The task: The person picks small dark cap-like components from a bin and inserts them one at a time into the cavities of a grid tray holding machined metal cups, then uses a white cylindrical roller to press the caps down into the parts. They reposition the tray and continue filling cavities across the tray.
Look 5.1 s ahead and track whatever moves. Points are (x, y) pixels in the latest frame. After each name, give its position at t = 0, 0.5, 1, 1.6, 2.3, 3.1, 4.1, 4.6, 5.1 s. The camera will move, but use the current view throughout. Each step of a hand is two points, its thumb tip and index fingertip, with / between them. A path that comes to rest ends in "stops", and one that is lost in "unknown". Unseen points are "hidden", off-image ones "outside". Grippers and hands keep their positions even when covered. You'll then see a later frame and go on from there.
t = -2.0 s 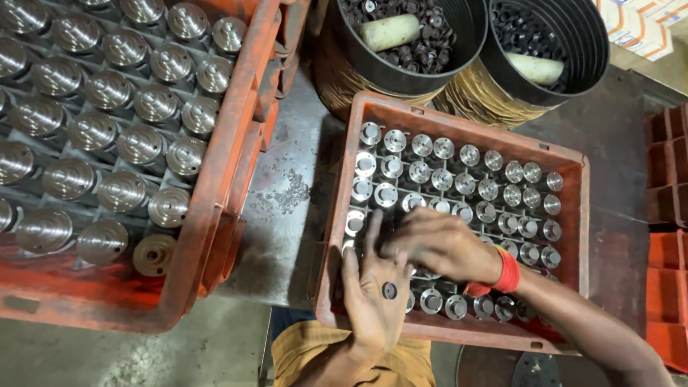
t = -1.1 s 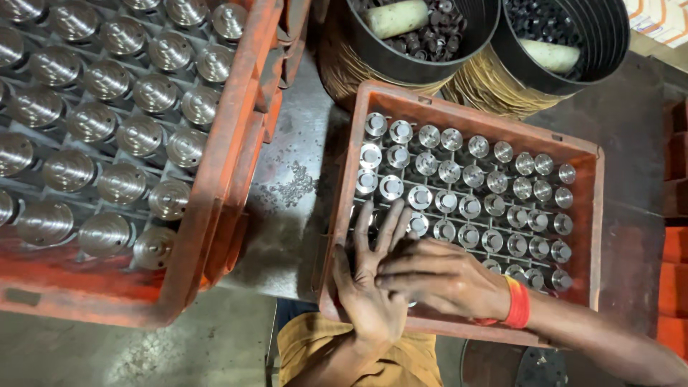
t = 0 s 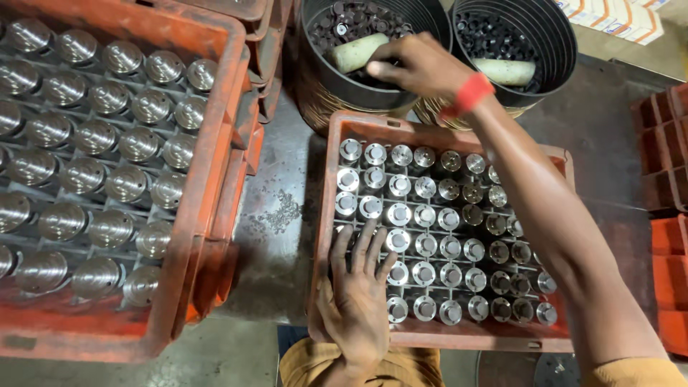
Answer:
handful of small dark caps: hidden (378, 41) (379, 273) (384, 283) (413, 276) (394, 284) (396, 293) (407, 292) (404, 290)
left hand: (324, 277)/(350, 226) (316, 275)/(345, 230) (367, 259)/(392, 236) (372, 258)/(378, 244) (420, 270)/(413, 237) (378, 259)/(403, 260) (380, 261)/(402, 274) (402, 264)/(416, 253) (411, 267)/(411, 256)
right hand: (378, 66)/(375, 53) (363, 42)/(371, 39) (371, 267)/(370, 259) (418, 161)/(417, 151) (433, 263)/(425, 252) (431, 179)/(430, 172) (431, 149)/(434, 143) (454, 237)/(456, 218) (458, 186)/(456, 177)

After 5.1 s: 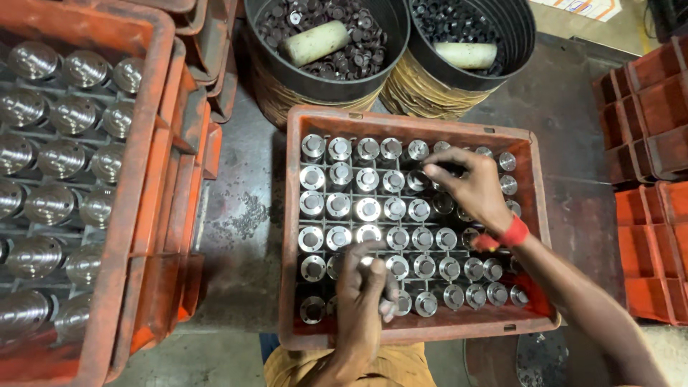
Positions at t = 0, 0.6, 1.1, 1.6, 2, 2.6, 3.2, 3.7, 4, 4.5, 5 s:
handful of small dark caps: (378, 285) (381, 288) (395, 271) (373, 291) (378, 290) (367, 289) hidden hidden hidden hidden hidden
left hand: (383, 261)/(384, 249) (372, 262)/(383, 257) (415, 274)/(405, 242) (356, 259)/(383, 243) (333, 261)/(376, 232) (331, 260)/(379, 229) (367, 262)/(381, 226) (343, 283)/(359, 239) (343, 276)/(363, 239) (335, 269)/(359, 239) (333, 270)/(364, 249)
right hand: (426, 174)/(424, 165) (422, 147)/(423, 139) (427, 278)/(412, 263) (442, 175)/(445, 169) (405, 288)/(395, 269) (444, 154)/(448, 144) (407, 298)/(395, 285) (475, 186)/(477, 176) (463, 184)/(466, 175) (350, 57)/(350, 54) (308, 57)/(311, 42)

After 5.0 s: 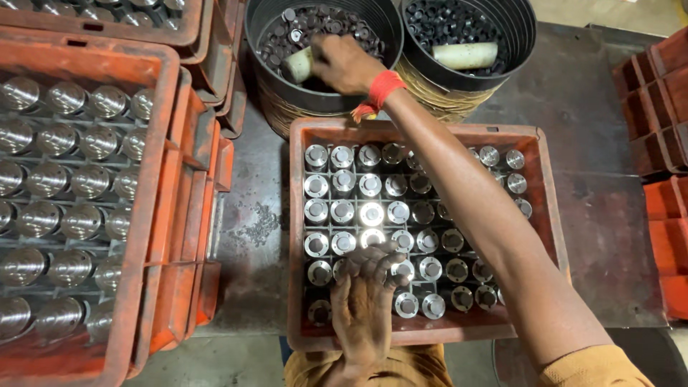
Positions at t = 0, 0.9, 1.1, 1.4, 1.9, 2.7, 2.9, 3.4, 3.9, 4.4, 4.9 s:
handful of small dark caps: (323, 54) (341, 17) (379, 87) (407, 280) (417, 285) (432, 285) (412, 290) (427, 303) (422, 297) (421, 299) (440, 293)
left hand: (343, 274)/(373, 253) (346, 273)/(374, 254) (352, 269)/(381, 250) (412, 264)/(429, 256) (401, 260)/(418, 268) (428, 270)/(432, 253) (403, 266)/(416, 264) (428, 273)/(428, 250) (415, 271)/(430, 266) (416, 272)/(426, 278) (427, 278)/(438, 272)
right hand: (314, 70)/(317, 56) (323, 7)/(330, 24) (363, 82)/(364, 103) (391, 283)/(387, 274) (485, 164)/(485, 154) (457, 279)/(449, 266) (497, 206)/(499, 193) (493, 184)/(493, 172) (496, 171)/(498, 161) (487, 176)/(487, 168) (465, 279)/(466, 264)

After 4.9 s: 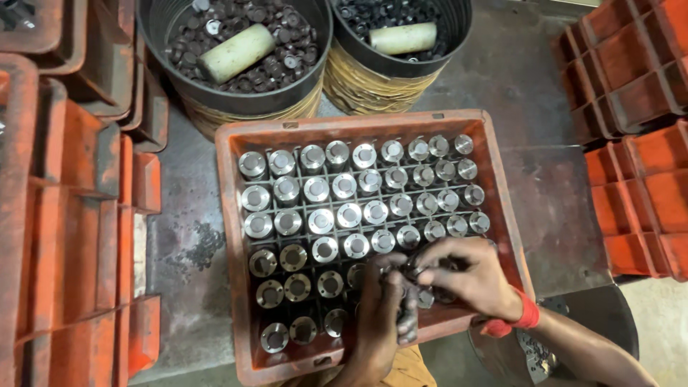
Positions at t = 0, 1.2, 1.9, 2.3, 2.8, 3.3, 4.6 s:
white cylindrical roller: (235, 54) (235, 54) (235, 54) (235, 54) (235, 54) (239, 49) (470, 275)
handful of small dark caps: (402, 288) (391, 301) (375, 293) (374, 283) hidden hidden hidden
left hand: (386, 276)/(398, 267) (393, 282)/(392, 270) (356, 270)/(382, 258) (336, 264)/(384, 238) (330, 273)/(365, 229) (344, 262)/(371, 224) (447, 336)/(457, 324)
right hand: (425, 271)/(424, 255) (462, 203)/(464, 193) (469, 156)/(473, 153) (396, 312)/(368, 285) (384, 232)/(378, 226) (261, 47)/(227, 20) (476, 291)/(486, 229)

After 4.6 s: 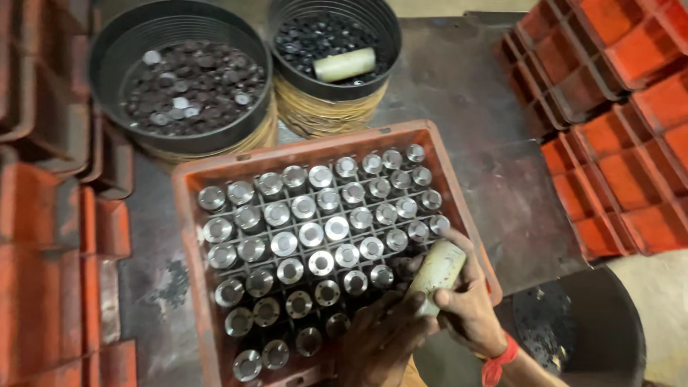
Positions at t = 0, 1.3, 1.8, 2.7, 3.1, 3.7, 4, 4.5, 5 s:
white cylindrical roller: (435, 276) (525, 244) (512, 208) (436, 161) (477, 130) (463, 115) (436, 120) (414, 131) (420, 158)
left hand: (421, 340)/(427, 327) (224, 333)/(168, 316) (231, 334)/(164, 315) (238, 329)/(173, 312) (242, 328)/(172, 309) (245, 329)/(176, 307) (246, 330)/(176, 306) stops
right hand: (441, 292)/(448, 230) (486, 251)/(506, 226) (470, 221)/(486, 199) (451, 157)/(466, 133) (459, 139)/(482, 109) (430, 132)/(447, 99) (401, 139)/(420, 101) (401, 147)/(418, 109) (426, 152)/(439, 121)

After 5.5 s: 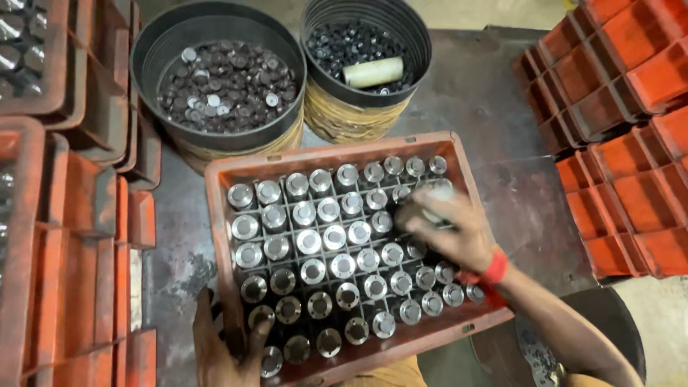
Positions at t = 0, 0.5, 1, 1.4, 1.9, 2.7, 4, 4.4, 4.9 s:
white cylindrical roller: (426, 204) (476, 240) (513, 266) (473, 277) (492, 307) (493, 308) (420, 240) (449, 240) (440, 207)
left hand: (266, 325)/(197, 296) (265, 331)/(197, 299) (260, 333)/(193, 302) (258, 338)/(191, 304) (260, 339)/(191, 305) (269, 335)/(203, 299) (284, 328)/(214, 295) (285, 328)/(215, 295) (289, 327)/(219, 292)
right hand: (429, 209)/(445, 182) (448, 255)/(471, 222) (470, 275)/(493, 251) (472, 292)/(495, 266) (483, 325)/(512, 302) (454, 321)/(491, 301) (422, 267)/(445, 230) (429, 258)/(453, 231) (429, 230)/(431, 195)

